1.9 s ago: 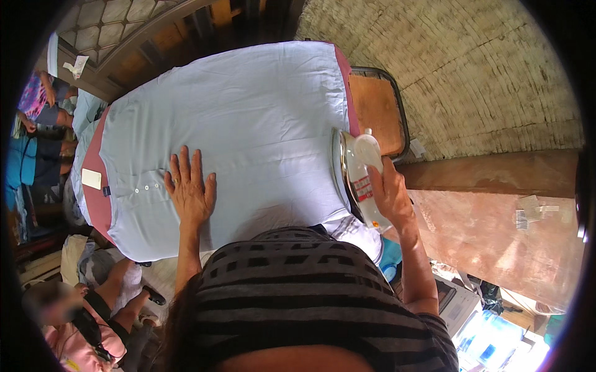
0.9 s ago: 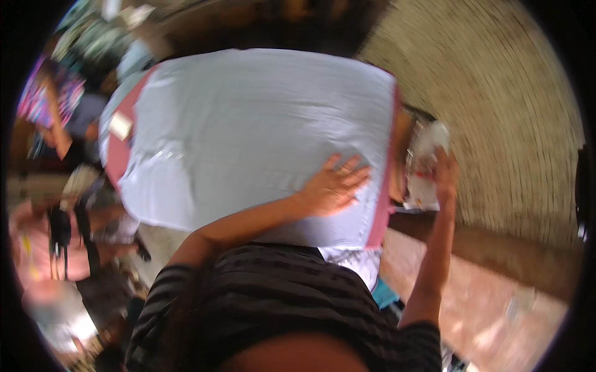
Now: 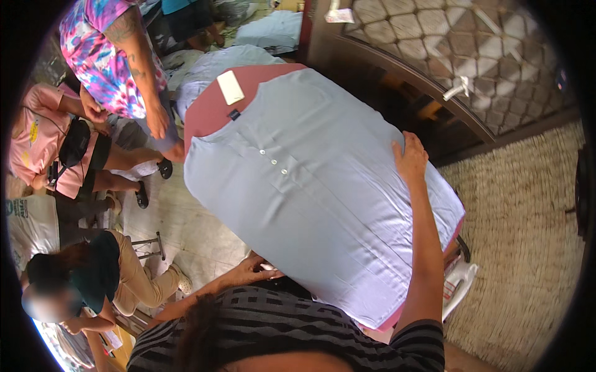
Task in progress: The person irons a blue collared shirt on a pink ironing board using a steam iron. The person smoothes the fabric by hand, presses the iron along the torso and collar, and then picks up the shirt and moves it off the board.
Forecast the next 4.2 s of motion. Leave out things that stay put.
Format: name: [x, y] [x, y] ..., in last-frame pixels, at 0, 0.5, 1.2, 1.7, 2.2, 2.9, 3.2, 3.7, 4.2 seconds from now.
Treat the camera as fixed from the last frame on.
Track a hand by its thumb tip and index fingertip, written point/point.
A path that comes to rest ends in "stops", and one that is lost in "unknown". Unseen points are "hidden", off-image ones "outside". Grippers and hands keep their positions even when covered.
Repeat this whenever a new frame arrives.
light blue buttoned shirt: [326, 191] [316, 158] [331, 181] [401, 152] [416, 296] outside [315, 357] outside [312, 359]
left hand: [275, 273]/[274, 268] [280, 258]/[284, 238] [193, 227]/[187, 204] outside outside [344, 370]/[374, 365] [346, 349]/[362, 350] outside [360, 328]/[366, 324]
right hand: [396, 143]/[405, 134] [398, 119]/[399, 117] [451, 100]/[445, 98] [558, 274]/[565, 261] unknown

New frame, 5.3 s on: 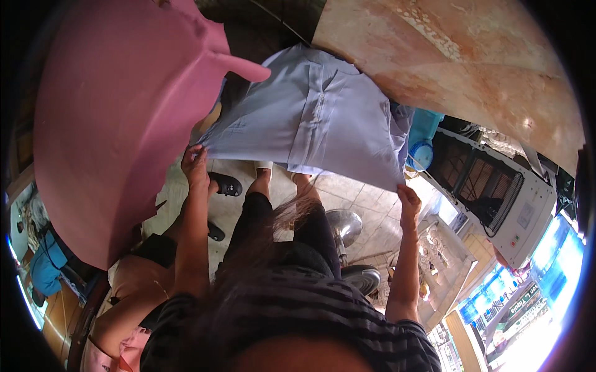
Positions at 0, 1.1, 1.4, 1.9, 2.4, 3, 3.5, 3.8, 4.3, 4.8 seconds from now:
light blue buttoned shirt: [312, 121] [307, 105] [304, 102] [304, 102] [302, 104] [299, 109] [273, 115] [240, 163] stops
left hand: [206, 149]/[199, 147] [310, 173]/[313, 152] [311, 173]/[314, 151] [313, 166]/[315, 142] [314, 173]/[316, 151] [313, 176]/[316, 153] [313, 182]/[310, 158] [311, 184]/[312, 164] [124, 216]/[125, 195] [75, 174]/[63, 179]
right hand: [397, 190]/[397, 185] [344, 97]/[350, 84] [360, 79]/[359, 70] [345, 79]/[344, 74] [335, 81]/[334, 79] [322, 78]/[323, 75] [324, 70]/[326, 71] [330, 79]/[329, 75] [185, 145]/[168, 140] [116, 103]/[96, 78]

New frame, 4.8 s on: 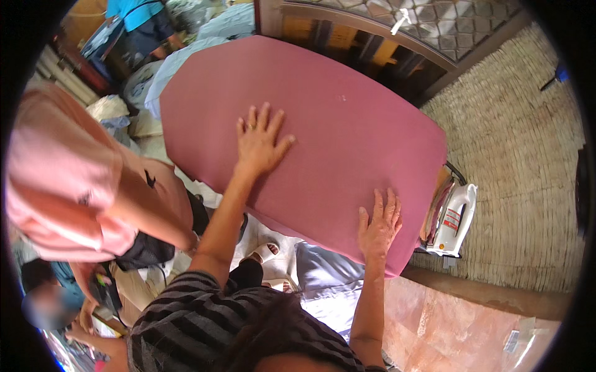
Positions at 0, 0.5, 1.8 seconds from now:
left hand: [292, 139]/[282, 112] [197, 89]/[183, 82] [170, 65]/[159, 59]
right hand: [363, 211]/[380, 191] [364, 212]/[382, 192] [366, 145]/[372, 133]

